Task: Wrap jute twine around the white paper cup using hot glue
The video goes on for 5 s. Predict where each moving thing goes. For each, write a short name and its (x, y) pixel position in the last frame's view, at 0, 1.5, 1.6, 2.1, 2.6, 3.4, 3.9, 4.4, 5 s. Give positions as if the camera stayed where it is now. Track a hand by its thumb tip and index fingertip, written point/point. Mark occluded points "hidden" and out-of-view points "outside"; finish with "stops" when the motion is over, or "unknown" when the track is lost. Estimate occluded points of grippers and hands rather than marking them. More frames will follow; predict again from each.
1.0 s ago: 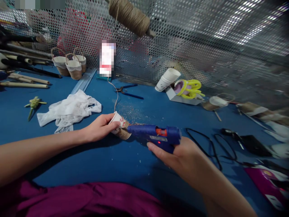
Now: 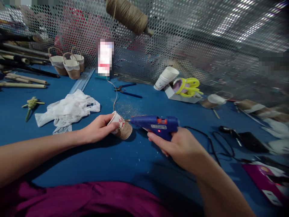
blue hot glue gun: hidden hidden (157, 126) (157, 132) (157, 126) (156, 125) (157, 131) (157, 129) (154, 121)

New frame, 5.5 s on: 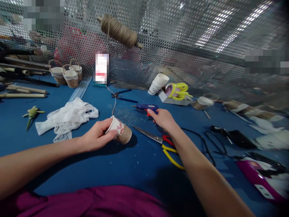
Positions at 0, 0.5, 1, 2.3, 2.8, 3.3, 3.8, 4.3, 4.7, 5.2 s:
twine-wrapped white paper cup: (120, 131) (125, 142) (121, 135) (120, 133) (122, 134) (122, 136) (123, 136) (123, 137) (118, 123) (118, 123)
jute twine strand: (115, 104) (117, 108) (124, 106) (120, 108) (119, 108) (118, 107) (119, 107) (119, 107) (117, 100) (117, 100)
left hand: (117, 130)/(120, 132) (120, 150)/(123, 155) (120, 130)/(123, 132) (119, 127)/(120, 130) (120, 130)/(122, 133) (120, 132)/(121, 135) (120, 134)/(123, 136) (119, 135)/(122, 137) (116, 118)/(118, 119) (115, 119)/(118, 118)
right hand: (147, 109)/(152, 116) (120, 115)/(115, 133) (134, 117)/(130, 115) (127, 126)/(127, 128) (126, 122)/(127, 126) (125, 123)/(126, 126) (125, 123)/(126, 127) (124, 124)/(124, 127) (129, 115)/(128, 112) (121, 130)/(123, 112)

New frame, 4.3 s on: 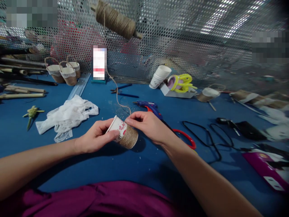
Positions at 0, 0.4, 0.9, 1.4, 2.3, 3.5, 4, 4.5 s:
twine-wrapped white paper cup: (124, 133) (118, 119) (118, 119) (120, 118) (119, 122) stops
blue hot glue gun: (149, 107) (149, 107) (149, 107) (149, 107) (150, 107) (150, 126) stops
jute twine strand: (118, 102) (109, 95) stops
left hand: (119, 131)/(123, 133) (116, 114)/(118, 115) (114, 115)/(118, 114) (115, 119)/(121, 116) (121, 125)/(123, 123) (117, 115)/(120, 122) stops
right hand: (125, 120)/(125, 123) (129, 110)/(128, 108) (121, 126)/(122, 108) (126, 118)/(126, 107) (151, 106)/(152, 103) (141, 133)/(144, 137) stops

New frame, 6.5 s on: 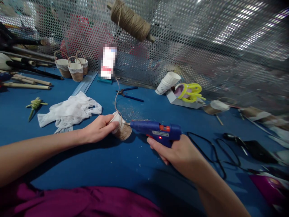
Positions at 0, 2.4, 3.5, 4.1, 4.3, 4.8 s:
twine-wrapped white paper cup: (121, 127) (121, 127) (123, 130) (126, 137) (125, 135) (126, 139)
blue hot glue gun: (158, 131) (157, 133) (153, 109) (155, 112) stops
jute twine strand: (116, 97) (116, 97) (116, 97) (118, 101) (120, 102) (121, 101)
left hand: (119, 122)/(118, 130) (119, 122)/(119, 130) (121, 127)/(120, 134) (121, 137)/(120, 144) (121, 134)/(122, 139) (122, 141)/(119, 149)
right hand: (148, 141)/(158, 155) (147, 139)/(156, 155) (151, 111)/(155, 115) (126, 114)/(122, 120) (130, 114)/(127, 118) (127, 116)/(123, 120)

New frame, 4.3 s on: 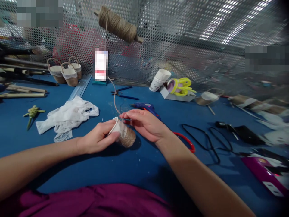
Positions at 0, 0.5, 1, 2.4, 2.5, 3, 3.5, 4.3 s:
twine-wrapped white paper cup: (123, 133) (124, 137) (120, 130) (122, 132) (123, 132) (120, 125) (116, 119) (118, 117)
jute twine strand: (115, 102) (115, 102) (123, 88) (121, 94) (120, 95) (117, 98) stops
left hand: (119, 132)/(120, 138) (120, 139)/(118, 147) (119, 123)/(122, 129) (117, 129)/(119, 137) (117, 130)/(118, 138) (115, 120)/(120, 125) (116, 117)/(117, 116) (116, 118)/(120, 118)
right hand: (125, 112)/(123, 116) (123, 115)/(120, 119) (130, 111)/(131, 111) (124, 116)/(125, 118) (123, 117)/(125, 119) (129, 108)/(123, 114) (121, 123)/(121, 112) (134, 111)/(137, 105)

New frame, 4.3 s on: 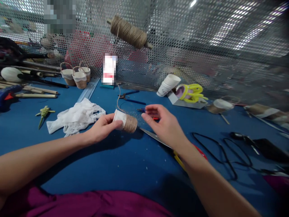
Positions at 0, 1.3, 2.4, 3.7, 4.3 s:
twine-wrapped white paper cup: (125, 122) (125, 128) stops
blue hot glue gun: (150, 113) (154, 114) (160, 131) (160, 135) (160, 135)
left hand: (123, 122)/(127, 122) (127, 132)/(128, 129) (126, 132)/(129, 128) stops
right hand: (142, 116)/(145, 110) (156, 120)/(159, 119) (150, 137)/(163, 151) (155, 142)/(152, 146) (154, 140)/(153, 145)

